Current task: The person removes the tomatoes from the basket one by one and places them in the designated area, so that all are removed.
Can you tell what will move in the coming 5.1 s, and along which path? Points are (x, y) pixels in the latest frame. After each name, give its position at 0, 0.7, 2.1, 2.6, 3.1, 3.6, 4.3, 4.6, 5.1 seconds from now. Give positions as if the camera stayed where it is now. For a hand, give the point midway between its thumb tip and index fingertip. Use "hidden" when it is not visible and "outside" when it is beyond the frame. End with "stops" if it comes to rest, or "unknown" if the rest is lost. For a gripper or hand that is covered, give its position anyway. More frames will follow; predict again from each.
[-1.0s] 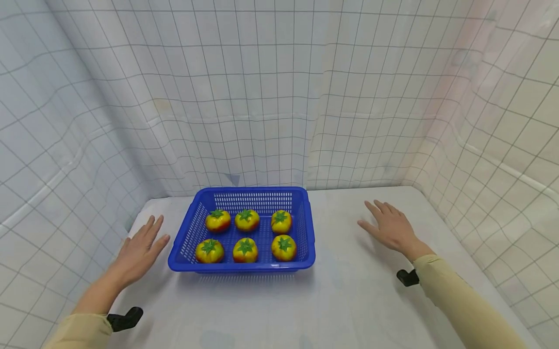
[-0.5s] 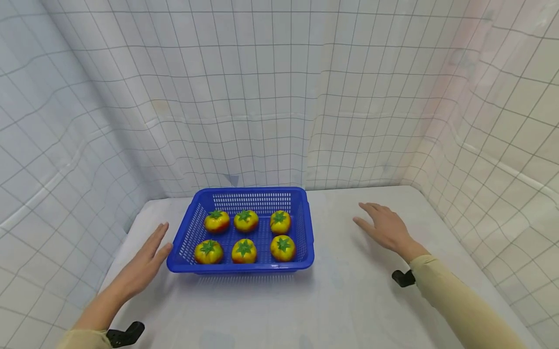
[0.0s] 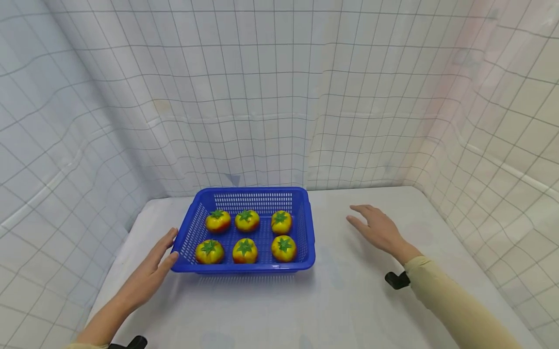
left hand: (169, 240) (178, 261) stops
right hand: (340, 213) (326, 209) (274, 199) (253, 196) (243, 204) (240, 207) (238, 212) (238, 215) (238, 217)

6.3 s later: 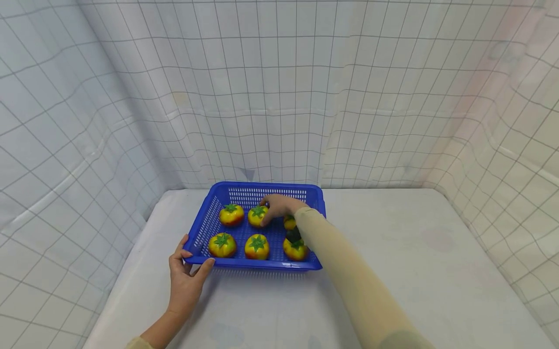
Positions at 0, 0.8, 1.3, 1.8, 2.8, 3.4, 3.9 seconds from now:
yellow-red tomato with green stem: (259, 216) (265, 202) (282, 196) (296, 195) (344, 193) (358, 204) (361, 214)
right hand: (251, 214) (257, 202) (273, 196) (288, 193) (337, 192) (350, 204) (354, 214)

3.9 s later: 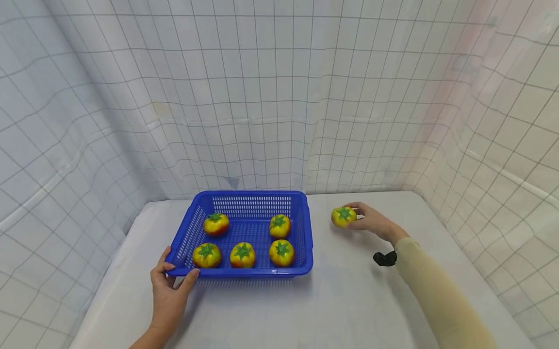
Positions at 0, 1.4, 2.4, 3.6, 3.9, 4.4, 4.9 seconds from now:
right hand: (337, 218) (337, 225) (336, 224) (346, 208) (336, 204) (303, 199) (262, 204)

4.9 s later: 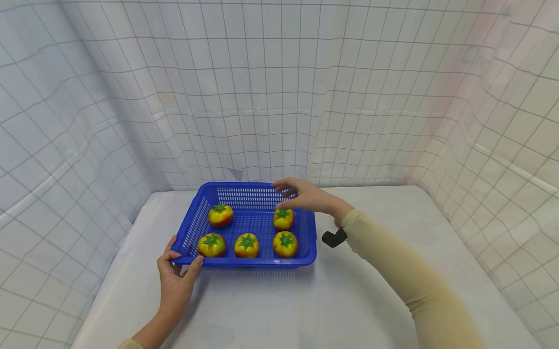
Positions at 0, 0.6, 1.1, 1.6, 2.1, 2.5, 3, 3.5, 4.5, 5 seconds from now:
yellow-red tomato with green stem: (221, 215) (221, 215) (221, 215) (221, 215) (221, 215) (219, 214) (219, 215) (220, 215) (221, 208) (228, 201)
right hand: (266, 196) (232, 202) (221, 206) (219, 210) (217, 211) (216, 212) (215, 214) (214, 214) (214, 208) (221, 201)

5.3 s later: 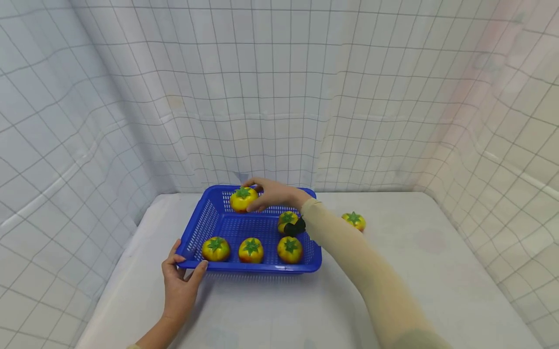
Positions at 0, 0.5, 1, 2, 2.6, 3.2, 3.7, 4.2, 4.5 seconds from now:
yellow-red tomato with green stem: (244, 200) (270, 196) (306, 191) (362, 199) (379, 205) (389, 215) (389, 222) stops
right hand: (237, 199) (262, 195) (298, 190) (356, 199) (371, 205) (381, 214) (381, 222) stops

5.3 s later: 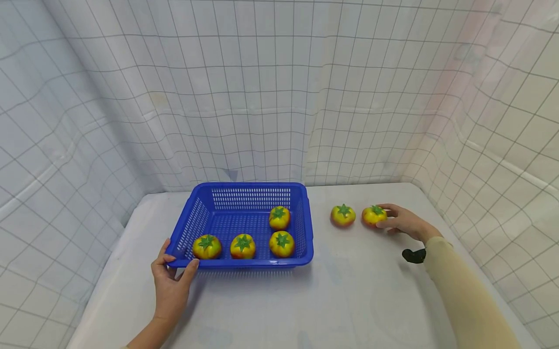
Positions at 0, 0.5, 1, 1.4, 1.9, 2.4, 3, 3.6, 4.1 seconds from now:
right hand: (367, 216) (367, 215) (376, 211) (381, 202) (361, 198) (337, 198) (303, 194) (277, 193) (269, 199)

